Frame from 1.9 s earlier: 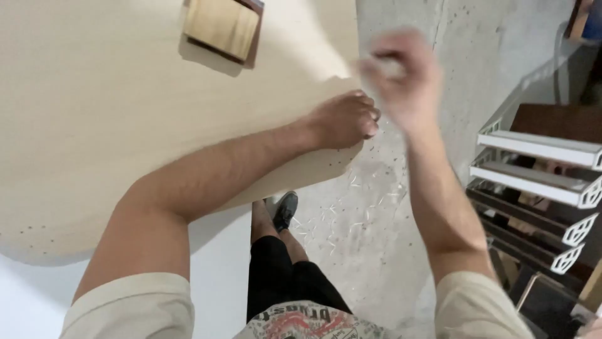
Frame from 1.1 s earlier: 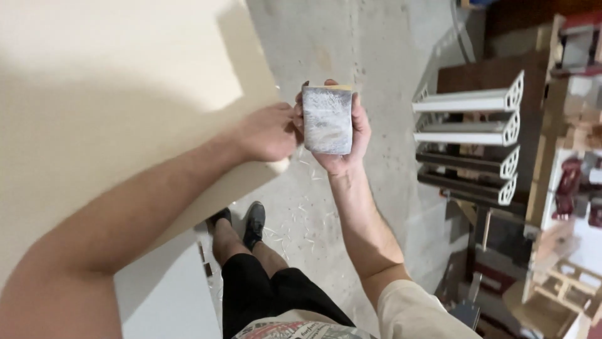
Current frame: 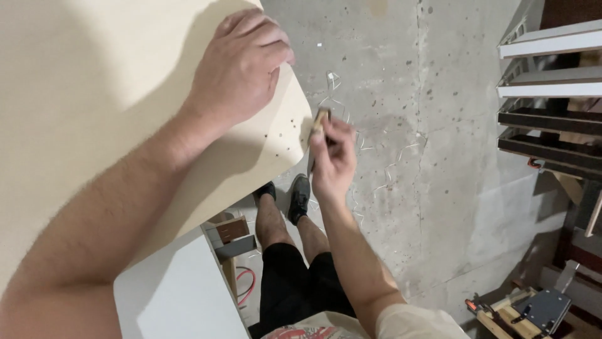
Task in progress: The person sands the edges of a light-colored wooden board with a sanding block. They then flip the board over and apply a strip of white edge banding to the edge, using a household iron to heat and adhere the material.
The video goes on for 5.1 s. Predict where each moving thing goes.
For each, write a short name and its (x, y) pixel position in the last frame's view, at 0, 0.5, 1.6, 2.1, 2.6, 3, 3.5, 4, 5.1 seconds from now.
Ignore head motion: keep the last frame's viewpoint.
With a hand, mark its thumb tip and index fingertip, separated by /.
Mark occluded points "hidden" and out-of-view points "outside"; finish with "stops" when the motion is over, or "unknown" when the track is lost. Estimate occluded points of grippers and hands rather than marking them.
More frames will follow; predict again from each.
wooden sanding block: (320, 127) (314, 87) (323, 118) (300, 67) (302, 76) (293, 59) outside outside (310, 97)
left hand: (285, 56)/(290, 59) (269, 48)/(293, 46) (265, 46)/(293, 32) (237, 17)/outside outside outside outside outside outside
right hand: (317, 138)/(321, 127) (303, 105)/(310, 93) (316, 121)/(311, 148) (300, 91)/(298, 77) (309, 99)/(305, 90) (304, 83)/(299, 70) outside/(284, 22) outside (311, 118)/(312, 109)

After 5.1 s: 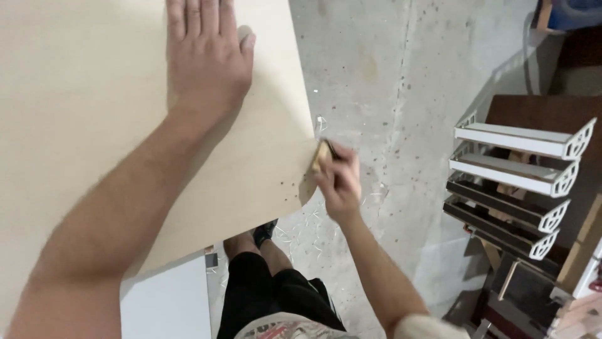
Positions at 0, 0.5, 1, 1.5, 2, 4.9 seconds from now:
wooden sanding block: (322, 157) (295, 37) outside (295, 26) hidden (313, 97)
right hand: (318, 172)/(320, 166) (283, 46)/(284, 29) outside (291, 29)/(291, 20) outside (299, 112)/(303, 100)

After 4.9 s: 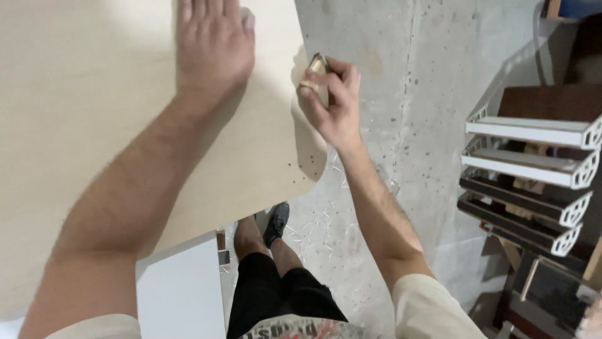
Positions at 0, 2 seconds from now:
wooden sanding block: (316, 73) outside
right hand: (303, 90)/(306, 78) outside

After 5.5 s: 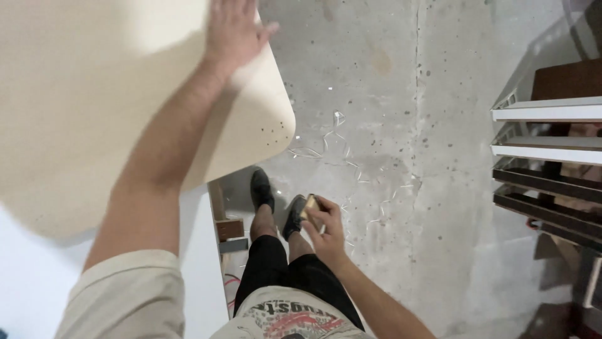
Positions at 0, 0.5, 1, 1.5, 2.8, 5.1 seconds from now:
wooden sanding block: (310, 209) (371, 231) (382, 237) (381, 226) outside outside
light wooden board with rounded corners: (127, 89) (127, 89) (110, 85) (108, 88) (119, 82) (154, 53)
right hand: (305, 221)/(308, 211) (365, 240)/(372, 229) (374, 245)/(383, 236) (375, 235)/(382, 223) outside outside

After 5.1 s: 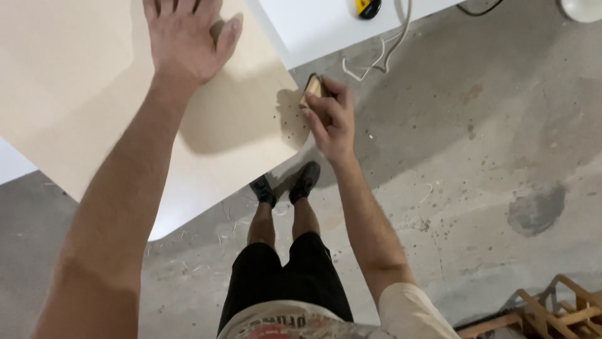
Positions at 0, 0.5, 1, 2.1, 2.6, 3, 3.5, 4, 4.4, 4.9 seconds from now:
wooden sanding block: (313, 91) (312, 111) (312, 118) (305, 143) (311, 135) (307, 137) (313, 116) (308, 107) (307, 97) (303, 150)
right hand: (305, 110)/(308, 97) (304, 131)/(306, 124) (304, 136)/(305, 128) (290, 157)/(292, 154) (294, 149)/(298, 144) (292, 150)/(297, 144) (306, 139)/(306, 127) (310, 133)/(306, 120) (305, 121)/(303, 111) (301, 148)/(308, 139)

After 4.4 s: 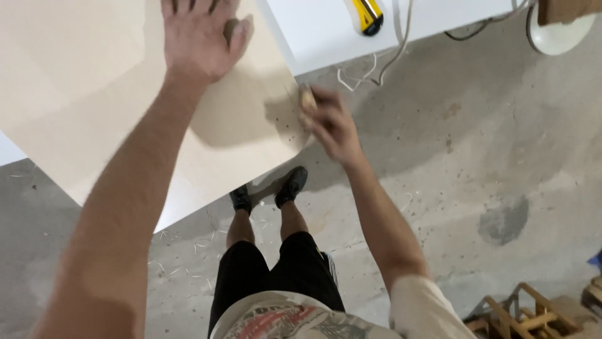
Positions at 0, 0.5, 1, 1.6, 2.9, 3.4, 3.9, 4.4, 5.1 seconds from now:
wooden sanding block: (308, 101) (299, 151) (277, 172) (311, 122) (358, 214) (345, 212) (265, 172) (311, 129) (305, 107)
right hand: (304, 123)/(302, 114) (298, 149)/(305, 140) (275, 168)/(278, 170) (297, 134)/(301, 122) (353, 224)/(358, 214) (338, 222)/(345, 211) (253, 181)/(266, 174) (302, 140)/(307, 129) (296, 120)/(295, 107)

